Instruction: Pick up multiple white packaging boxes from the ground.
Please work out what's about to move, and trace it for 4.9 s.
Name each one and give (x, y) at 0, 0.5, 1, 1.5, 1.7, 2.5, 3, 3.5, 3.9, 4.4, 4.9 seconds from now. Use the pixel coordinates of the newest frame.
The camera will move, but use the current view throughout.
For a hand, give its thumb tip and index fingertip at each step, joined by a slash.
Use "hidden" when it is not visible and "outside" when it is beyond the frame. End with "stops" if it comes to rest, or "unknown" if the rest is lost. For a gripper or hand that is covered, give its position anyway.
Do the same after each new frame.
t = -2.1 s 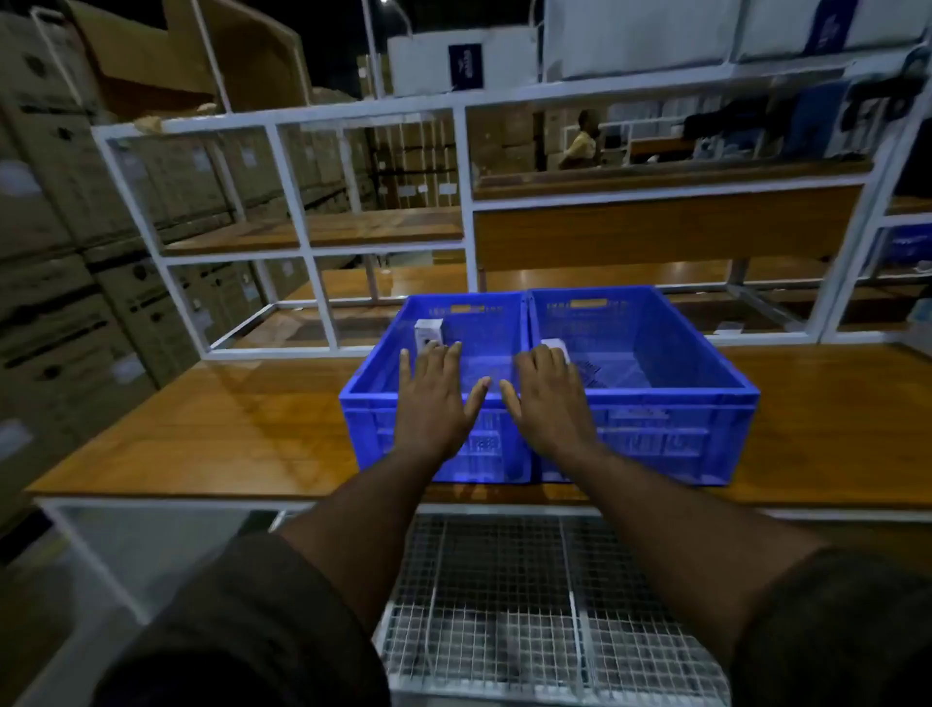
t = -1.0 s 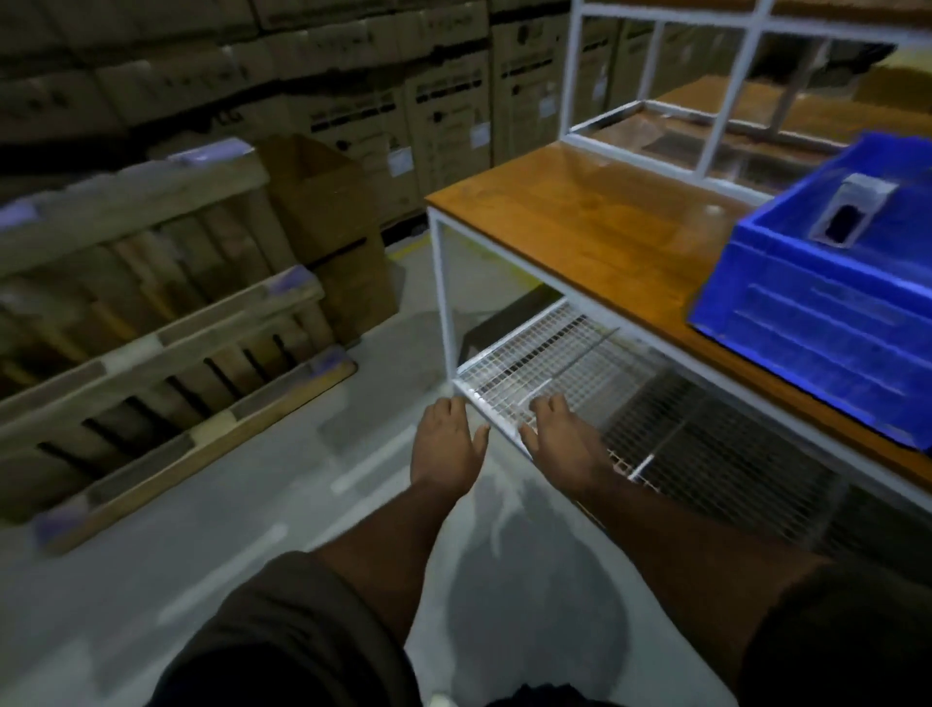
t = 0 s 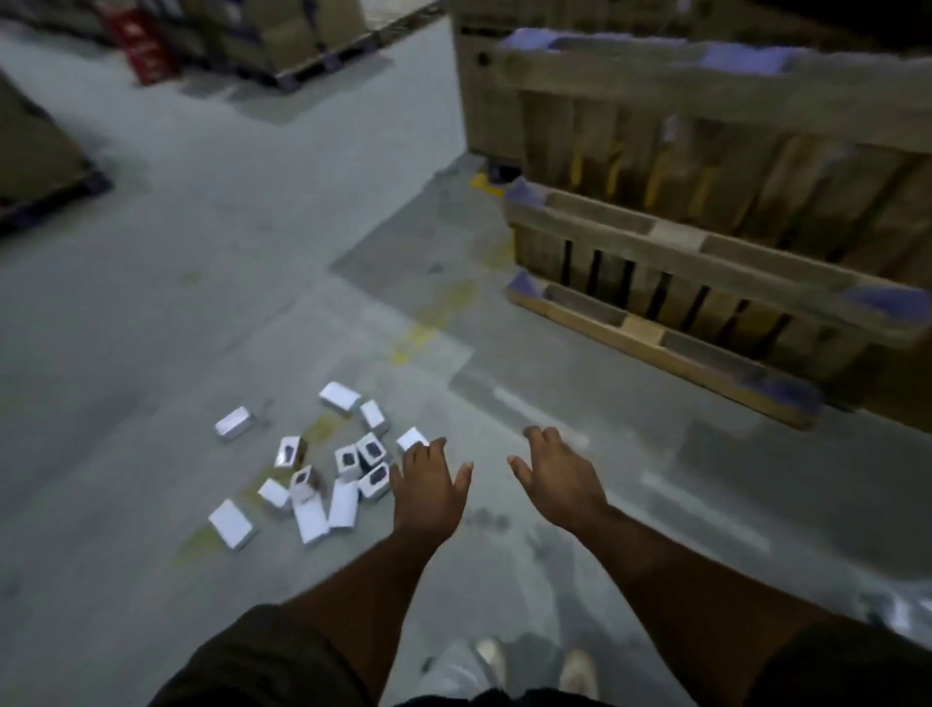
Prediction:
white and orange Halley 65W charger box: (348, 461) (348, 461) (348, 461) (348, 461) (348, 461) (347, 455) (342, 457) (331, 469) (324, 484) (317, 492) (292, 436)
white Halley charger box: (371, 450) (371, 450) (371, 450) (371, 450) (371, 450) (368, 445) (361, 443) (344, 455) (341, 470) (334, 478) (306, 426)
white Halley charger box: (376, 480) (376, 480) (376, 480) (376, 480) (376, 480) (376, 480) (376, 480) (376, 480) (376, 480) (363, 475) (308, 393)
left hand: (462, 459)/(437, 441) (376, 436)/(356, 436) (311, 402)/(298, 407) (324, 409)/(310, 415) (337, 417)/(327, 425) (353, 452)/(334, 452) (335, 449)/(336, 456) (338, 444)/(338, 451) (342, 458)/(323, 479) (332, 461)/(315, 489) (306, 405)/(293, 431)
right hand: (507, 450)/(521, 428) (408, 404)/(420, 386) (334, 374)/(344, 363) (334, 376)/(341, 373) (340, 394)/(348, 389) (358, 457)/(370, 434) (360, 438)/(362, 435) (343, 447)/(344, 440) (351, 454)/(352, 454) (364, 482)/(367, 464) (307, 397)/(307, 386)

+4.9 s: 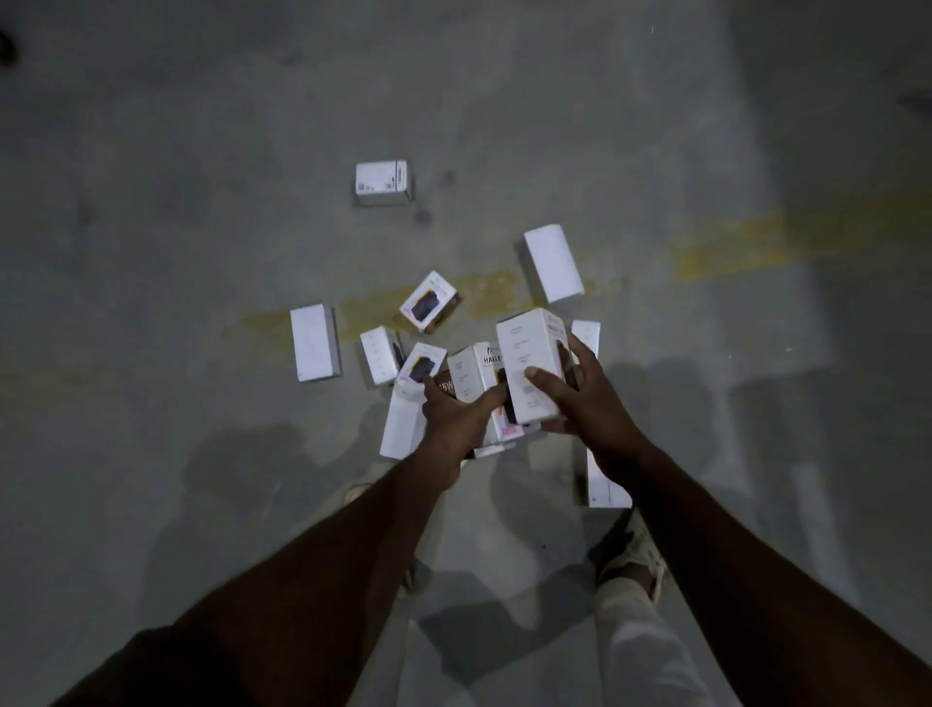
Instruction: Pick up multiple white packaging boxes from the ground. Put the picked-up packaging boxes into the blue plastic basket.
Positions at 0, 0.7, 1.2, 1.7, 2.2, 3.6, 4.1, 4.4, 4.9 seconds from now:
white and orange Halley 65W charger box: (444, 385) (523, 383) hidden hidden hidden hidden hidden hidden hidden

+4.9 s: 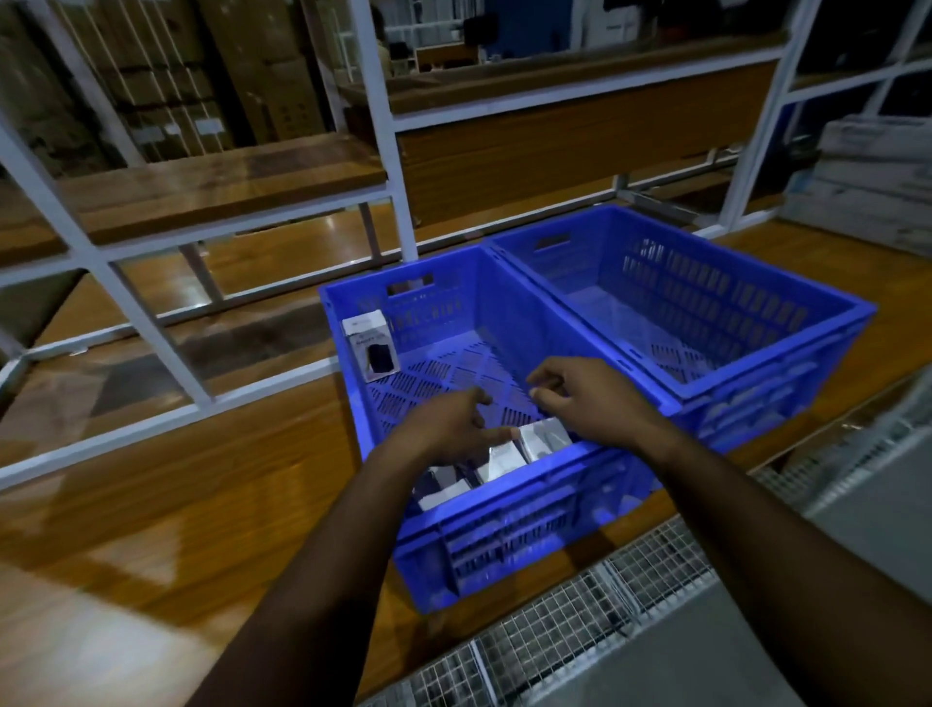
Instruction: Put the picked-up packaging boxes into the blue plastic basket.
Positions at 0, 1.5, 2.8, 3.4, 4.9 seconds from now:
left hand: (520, 426)/(492, 392) outside unknown
right hand: (532, 389)/(530, 377) outside unknown

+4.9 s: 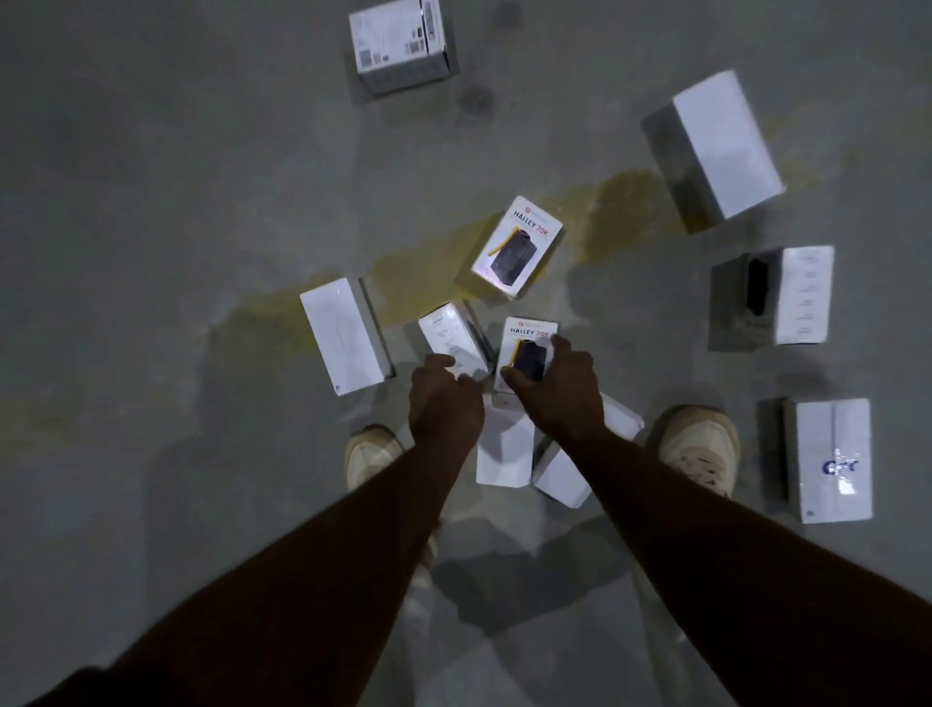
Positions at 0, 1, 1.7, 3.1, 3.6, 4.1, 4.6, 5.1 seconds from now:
white Halley charger box: (454, 343) (460, 344) (410, 309) hidden hidden hidden hidden hidden
white Halley charger box: (526, 354) (511, 344) (462, 318) hidden hidden hidden hidden hidden
left hand: (468, 379)/(451, 363) (499, 330)/(490, 334) (452, 303)/(415, 303) unknown
right hand: (501, 370)/(554, 344) (539, 332)/(544, 306) (515, 269)/(558, 262) unknown

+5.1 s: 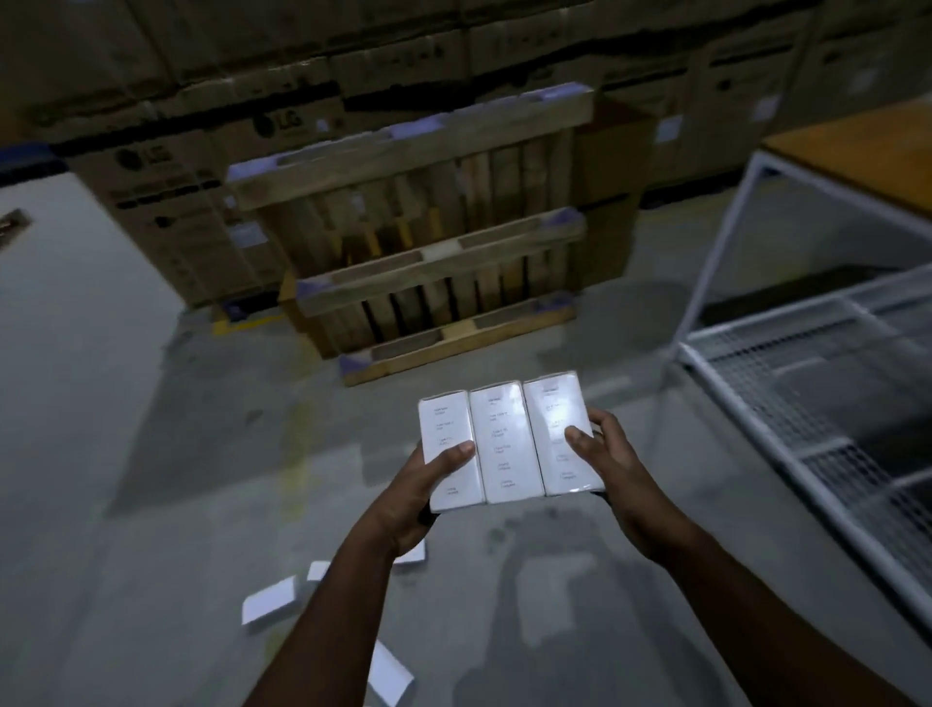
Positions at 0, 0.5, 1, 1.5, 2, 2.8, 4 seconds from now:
white Halley charger box: (450, 450) (734, 341) outside outside outside outside outside
white Halley charger box: (505, 442) (802, 360) outside outside outside outside outside
white Halley charger box: (562, 433) (887, 380) outside outside outside outside outside
left hand: (489, 448)/(485, 425) (737, 304)/(773, 325) outside outside outside outside outside
right hand: (582, 430)/(581, 407) (889, 379)/(895, 365) outside outside outside outside outside

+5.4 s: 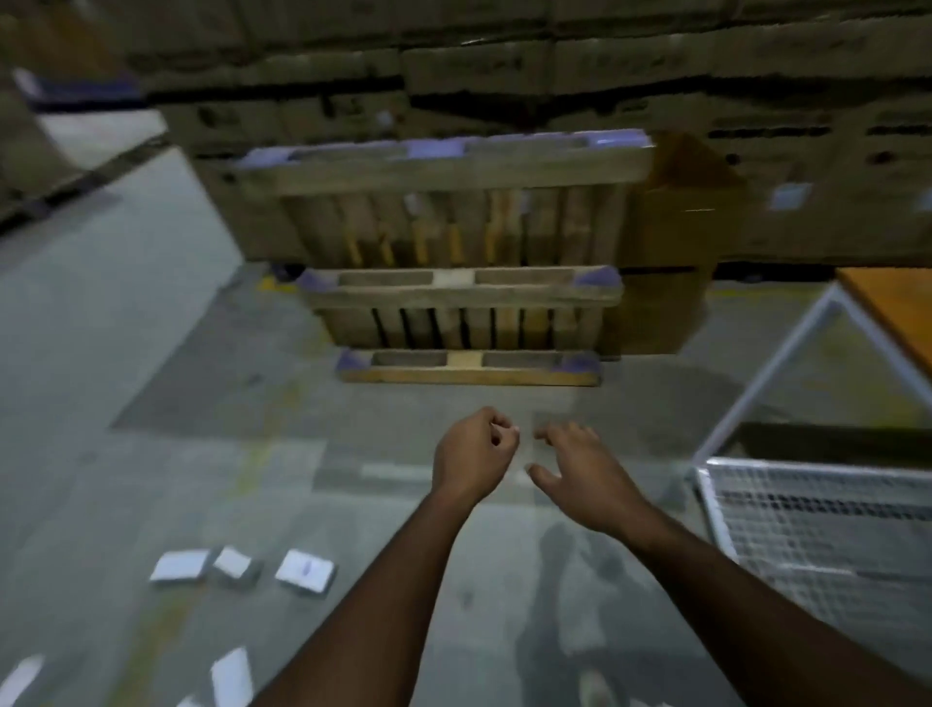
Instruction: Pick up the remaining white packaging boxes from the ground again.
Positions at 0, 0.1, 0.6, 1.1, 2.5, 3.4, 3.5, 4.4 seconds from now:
small white box with barcode label: (19, 681) (19, 681) (19, 681) (19, 681) (19, 681) (19, 681) (19, 681) (44, 669)
left hand: (502, 428)/(497, 432) (437, 441)/(434, 446) (231, 544)/(234, 547) (45, 696)/(53, 693) outside outside outside (54, 678)/(37, 662)
right hand: (512, 459)/(518, 425) (450, 465)/(454, 433) (279, 517)/(272, 496) (101, 643)/(94, 618) outside outside outside (82, 653)/(95, 642)

